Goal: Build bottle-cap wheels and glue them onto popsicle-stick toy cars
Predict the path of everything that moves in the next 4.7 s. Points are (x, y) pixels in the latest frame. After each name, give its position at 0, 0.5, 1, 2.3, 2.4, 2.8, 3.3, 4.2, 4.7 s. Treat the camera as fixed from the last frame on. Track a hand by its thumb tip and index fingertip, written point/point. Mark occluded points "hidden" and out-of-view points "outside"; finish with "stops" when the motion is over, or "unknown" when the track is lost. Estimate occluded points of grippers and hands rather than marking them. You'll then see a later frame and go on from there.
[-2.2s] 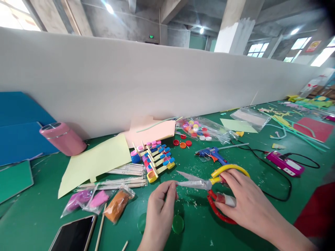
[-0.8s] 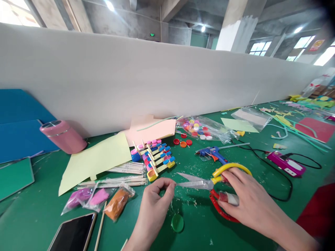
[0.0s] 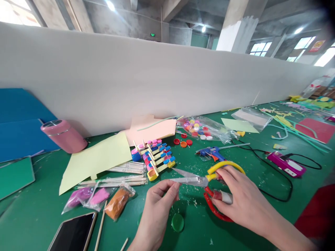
scissors with red and yellow handles: (205, 181) (205, 182) (205, 181) (201, 183) (200, 180) (190, 181) (189, 181) (188, 180) (189, 178)
left hand: (180, 183)/(181, 193) (176, 183)/(177, 191) (174, 179)/(175, 183) (171, 180)/(173, 191) (176, 181)/(176, 194) (177, 181)/(180, 192) (176, 181)/(178, 191) (171, 186)/(176, 192) (174, 181)/(176, 192)
right hand: (218, 192)/(214, 175) (218, 193)/(213, 175) (218, 192)/(214, 174) (213, 198)/(208, 177) (212, 194)/(209, 175) (204, 190)/(201, 177) (204, 188)/(200, 177) (203, 187)/(199, 176) (202, 186)/(199, 176)

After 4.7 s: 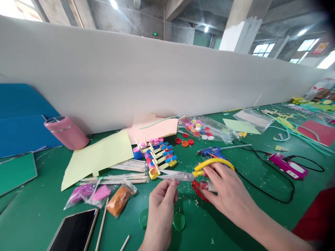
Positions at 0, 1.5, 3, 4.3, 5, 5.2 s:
scissors with red and yellow handles: (191, 177) (187, 179) (184, 180) (196, 165) (184, 184) (185, 185)
left hand: (176, 180)/(178, 190) (175, 176)/(177, 187) (173, 177)/(176, 188) (174, 179)/(178, 180) (178, 196)/(177, 184) (183, 199)/(184, 193)
right hand: (204, 185)/(201, 175) (202, 186)/(197, 175) (200, 187)/(194, 175) (205, 177)/(203, 165) (183, 203)/(182, 192) (183, 205)/(183, 194)

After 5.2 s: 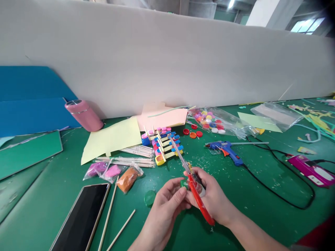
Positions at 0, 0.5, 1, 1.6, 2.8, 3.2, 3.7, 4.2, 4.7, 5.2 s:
scissors with red and yellow handles: (189, 174) (186, 174) (185, 178) (186, 186) (197, 191) (196, 192) (195, 193) (202, 192) (198, 196) (198, 196)
green bottle cap: (184, 184) (179, 187) (177, 187) (180, 193) (165, 186) (166, 186) (167, 188) (166, 186) (169, 188) (170, 190)
left hand: (186, 187)/(188, 181) (180, 190)/(183, 189) (175, 189)/(176, 189) (189, 208)/(189, 185) (173, 189)/(165, 185) (174, 190)/(165, 189) (175, 191)/(164, 190) (174, 188)/(166, 190) (175, 195)/(168, 191) (176, 194)/(167, 193)
right hand: (185, 192)/(186, 182) (183, 193)/(184, 183) (190, 197)/(186, 182) (188, 199)/(183, 189) (206, 205)/(201, 185) (205, 206)/(200, 188) (199, 206)/(201, 200) (205, 208)/(204, 195) (203, 215)/(204, 193) (201, 211)/(204, 205)

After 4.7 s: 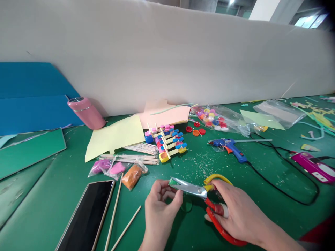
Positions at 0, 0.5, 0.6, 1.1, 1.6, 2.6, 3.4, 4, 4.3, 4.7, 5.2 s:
scissors with red and yellow handles: (203, 192) (203, 192) (206, 190) (204, 194) (205, 194) (197, 200) (212, 173) (204, 193) (208, 187) (204, 192) (203, 195)
left hand: (181, 191)/(174, 187) (182, 190)/(173, 189) (183, 189)/(173, 189) (182, 188)/(174, 188) (183, 188)/(174, 188) (175, 184)/(172, 187) (180, 187)/(172, 189) (178, 189)/(171, 182) (178, 190)/(172, 183) (175, 189)/(170, 179) (172, 190)/(170, 179)
right hand: (209, 211)/(209, 189) (207, 207)/(210, 200) (207, 207)/(209, 198) (209, 209)/(211, 197) (209, 211)/(211, 197) (200, 222)/(203, 218) (211, 188)/(212, 183) (209, 212)/(210, 192) (210, 208)/(211, 189) (209, 206)/(209, 189) (206, 209)/(211, 200)

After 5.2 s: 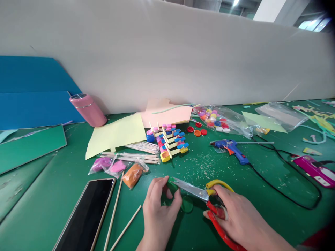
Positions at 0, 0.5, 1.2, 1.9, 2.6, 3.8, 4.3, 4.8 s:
right hand: (208, 210)/(212, 201) (209, 216)/(215, 212) (206, 219)/(208, 197) (205, 217)/(209, 213) (206, 216)/(209, 199) (207, 217)/(210, 200) (206, 216)/(209, 201) (205, 214)/(209, 206)

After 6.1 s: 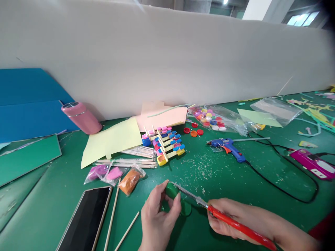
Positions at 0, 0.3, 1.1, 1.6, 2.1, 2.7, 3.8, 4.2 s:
scissors with red and yellow handles: (203, 203) (202, 198) (201, 203) (201, 198) (200, 198) (199, 197) (198, 196) (201, 193)
right hand: (211, 225)/(221, 229) (207, 221)/(212, 205) (207, 222)/(214, 221) (207, 221)/(213, 210) (203, 216)/(208, 204) (205, 211)/(208, 206) (202, 218)/(207, 202) (203, 213)/(209, 212)

